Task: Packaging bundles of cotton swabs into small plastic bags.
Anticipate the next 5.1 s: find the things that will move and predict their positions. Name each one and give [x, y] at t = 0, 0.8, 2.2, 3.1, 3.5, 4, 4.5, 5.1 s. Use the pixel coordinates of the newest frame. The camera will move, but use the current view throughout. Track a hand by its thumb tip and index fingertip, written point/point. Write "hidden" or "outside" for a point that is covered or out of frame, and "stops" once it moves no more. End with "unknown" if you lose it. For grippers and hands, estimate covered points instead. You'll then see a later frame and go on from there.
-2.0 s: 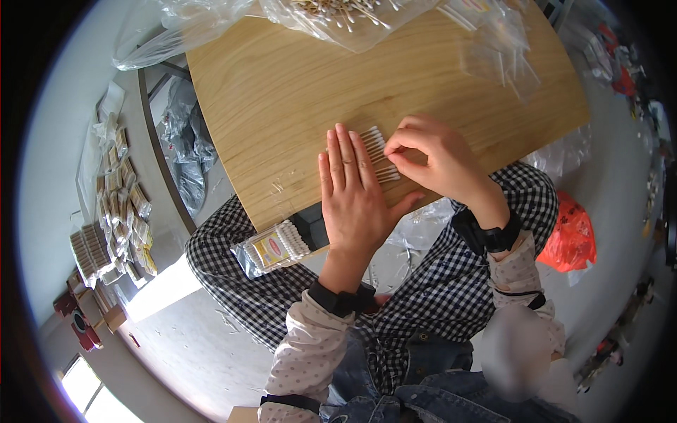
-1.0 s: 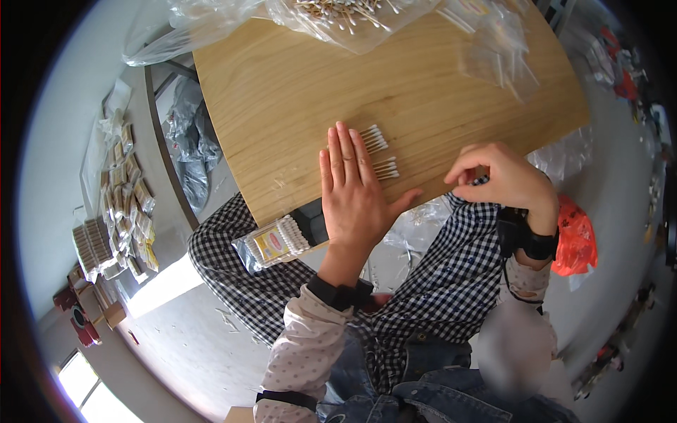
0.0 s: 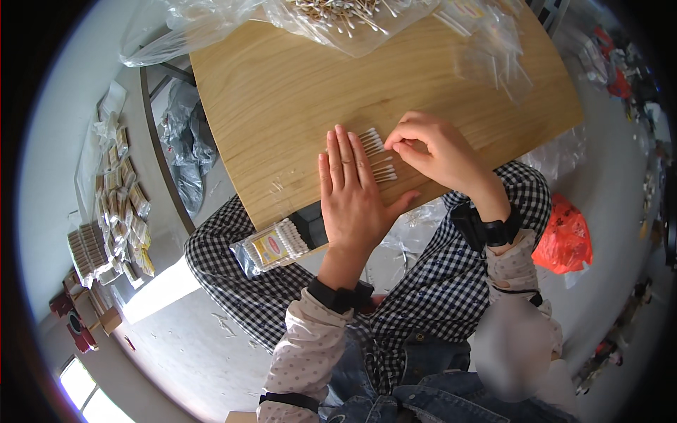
row of cotton swabs: [368, 159] hidden [368, 164] [368, 164] [368, 164] [366, 182] stops
single cotton swab: hidden hidden [374, 23] [352, 145] hidden hidden hidden hidden
right hand: [398, 146]/[395, 143] [396, 145]/[394, 141] [391, 29]/[390, 23] [377, 136]/[371, 129] [404, 126]/[380, 108] [375, 142]/[374, 112] [336, 163]/[331, 122] [346, 158]/[327, 129]

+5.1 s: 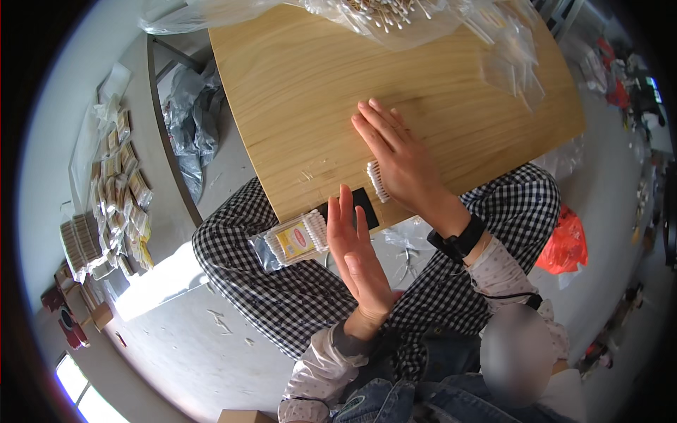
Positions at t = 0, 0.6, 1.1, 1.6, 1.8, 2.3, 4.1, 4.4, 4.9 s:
row of cotton swabs: [394, 176] [384, 181] [383, 184] [371, 188] [373, 189] [366, 196] [339, 214] [340, 214] hidden
small plastic swab bag with yellow label: [295, 239] [295, 239] [295, 239] [308, 228] [314, 227] stops
left hand: [342, 253]/[327, 194] [332, 206]/[328, 150] [327, 207]/[327, 150] [270, 193]/[271, 207] [276, 189]/[282, 212] [275, 188]/[286, 210] [279, 186]/[288, 210] unknown
right hand: [374, 149]/[358, 118] [371, 157]/[360, 118] [359, 164]/[353, 126] [357, 166]/[338, 132] [359, 167]/[340, 133] [355, 173]/[333, 138] [330, 193]/[301, 165] [339, 187]/[311, 157] [332, 192]/[302, 161]

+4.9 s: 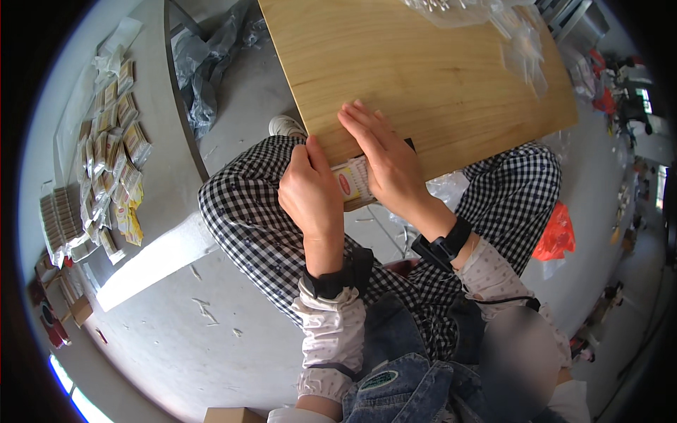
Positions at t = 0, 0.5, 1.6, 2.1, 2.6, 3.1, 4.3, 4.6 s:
small plastic swab bag with yellow label: [346, 183] [331, 189] [325, 192] [269, 229] [439, 162] [442, 137] [435, 137] [436, 136]
left hand: [312, 137]/[315, 166] [308, 144]/[304, 162] [343, 204]/[335, 163] [286, 219]/[268, 212] [439, 171]/[417, 145] [444, 130]/[439, 125] [432, 124]/[433, 124] [432, 126]/[431, 124]
right hand: [367, 148]/[345, 112] [332, 157]/[329, 113] [379, 154]/[335, 126] [411, 169]/[372, 136] [482, 160]/[431, 135] [465, 127]/[431, 116] [457, 119]/[425, 112] [453, 120]/[423, 112]

